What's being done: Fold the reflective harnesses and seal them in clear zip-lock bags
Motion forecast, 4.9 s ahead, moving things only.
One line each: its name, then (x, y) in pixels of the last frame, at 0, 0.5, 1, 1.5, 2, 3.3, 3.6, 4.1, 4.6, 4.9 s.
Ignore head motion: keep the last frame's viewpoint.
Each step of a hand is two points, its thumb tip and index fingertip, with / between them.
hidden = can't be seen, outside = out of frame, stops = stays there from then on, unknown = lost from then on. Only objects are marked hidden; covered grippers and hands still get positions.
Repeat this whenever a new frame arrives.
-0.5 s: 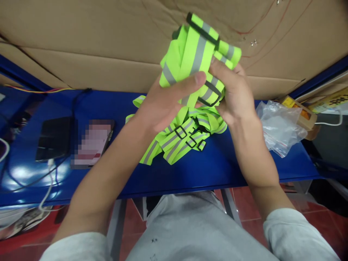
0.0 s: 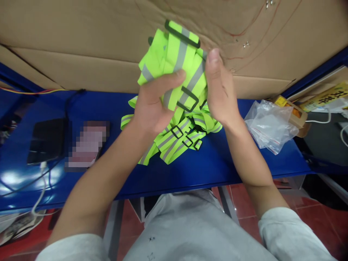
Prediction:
neon yellow reflective harness: (175, 69) (155, 120) (193, 176) (182, 173) (178, 164) (193, 188) (192, 185) (193, 186) (195, 182) (196, 177)
clear zip-lock bag: hidden (267, 128) (220, 144) (210, 149) (203, 146) (202, 154) (200, 154) stops
right hand: (211, 51)/(178, 32) (266, 136)/(268, 136) (215, 163)/(210, 162) (209, 171)/(206, 170) (202, 174)/(202, 170) (209, 190)/(209, 175) (209, 182)/(203, 176) (205, 175)/(204, 172) (208, 174)/(210, 175) (209, 182)/(210, 174)

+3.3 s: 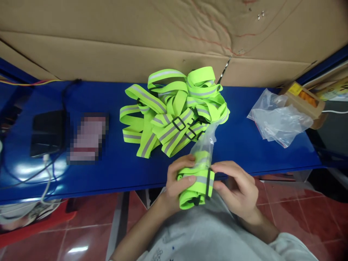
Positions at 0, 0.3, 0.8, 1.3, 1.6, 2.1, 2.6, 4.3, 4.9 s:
neon yellow reflective harness: (196, 183) (194, 180) (195, 180) (198, 176) (198, 172) (205, 164) (212, 166) (187, 150) (181, 156)
clear zip-lock bag: (206, 147) (203, 147) (201, 145) (201, 145) (203, 144) (200, 143) (204, 142) (172, 129) (162, 150)
right hand: (213, 185)/(213, 170) (213, 177)/(207, 171) (208, 169)/(207, 166) (212, 168)/(214, 169) (213, 177)/(214, 168) (207, 170)/(215, 156) (214, 168)/(222, 153) (202, 154)/(197, 148) (198, 154)/(192, 151)

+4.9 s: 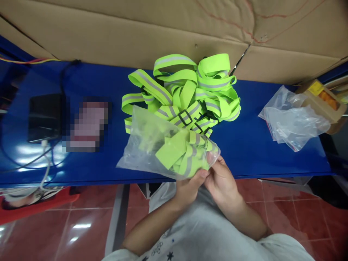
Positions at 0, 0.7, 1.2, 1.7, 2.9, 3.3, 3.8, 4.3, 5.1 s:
neon yellow reflective harness: (186, 152) (176, 147) (170, 143) (175, 160) (189, 161) (188, 157) (185, 146) (185, 148) (187, 150)
clear zip-lock bag: (166, 145) (181, 149) (178, 145) (179, 157) (191, 157) (190, 152) (187, 141) (186, 144) (187, 146)
left hand: (200, 170)/(201, 157) (201, 163)/(202, 150) (214, 173)/(222, 164) unknown
right hand: (206, 153)/(198, 148) (197, 161)/(197, 156) (191, 189)/(192, 145) (208, 167)/(196, 168) (201, 144)/(201, 143) (206, 137)/(205, 137) (211, 136)/(213, 134) (210, 131)/(212, 130) (208, 132)/(211, 132)

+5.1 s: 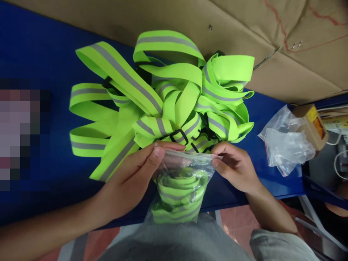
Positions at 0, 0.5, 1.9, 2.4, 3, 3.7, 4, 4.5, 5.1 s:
neon yellow reflective harness: (179, 196) (183, 202) (183, 209) (184, 210) (184, 211) (183, 214) (184, 215) (198, 217) (326, 133)
clear zip-lock bag: (181, 187) (185, 194) (183, 203) (183, 205) (184, 207) (182, 211) (185, 211) (202, 213) (340, 126)
left hand: (166, 147)/(181, 150) (177, 157)/(190, 151) (189, 170)/(198, 168) (188, 176)/(199, 167) (184, 175)/(187, 174) (187, 175)/(189, 178) (185, 176)/(188, 177) (170, 177)/(181, 172) (167, 171)/(174, 173)
right hand: (209, 162)/(213, 164) (204, 165)/(207, 165) (197, 173)/(198, 170) (197, 173)/(200, 174) (197, 173)/(199, 176) (194, 183)/(191, 178) (196, 181)/(195, 178) (236, 194)/(232, 190) outside/(332, 115)

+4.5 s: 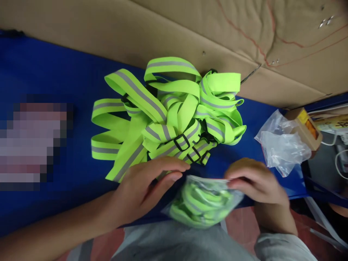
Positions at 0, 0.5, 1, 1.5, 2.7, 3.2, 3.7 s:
neon yellow reflective harness: (201, 204) (306, 132) (280, 119) stops
clear zip-lock bag: (204, 201) (317, 126) (284, 119) stops
neon yellow reflective harness: (222, 106) (222, 106) (222, 106) (221, 108) (195, 44) (183, 64) (202, 101)
left hand: (176, 174)/(186, 168) (173, 168)/(180, 170) (175, 171)/(185, 172) (173, 170)/(181, 173) (184, 35)/(187, 28) (166, 39)/(189, 47) (208, 72)/(209, 84)
right hand: (234, 188)/(231, 185) outside/(316, 117) (279, 115)/(279, 108) (220, 100)/(216, 84) unknown

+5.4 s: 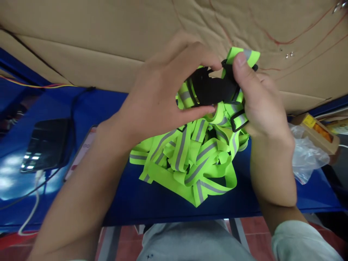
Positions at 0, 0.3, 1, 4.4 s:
neon yellow reflective harness: (209, 123) (209, 123) (204, 134) (225, 166)
left hand: (211, 111)/(219, 74) (206, 109)/(214, 88) (207, 114)/(208, 93) unknown
right hand: (235, 56)/(220, 98) (213, 99)/(218, 41) (209, 116)/(205, 84) (283, 187)/(299, 171)

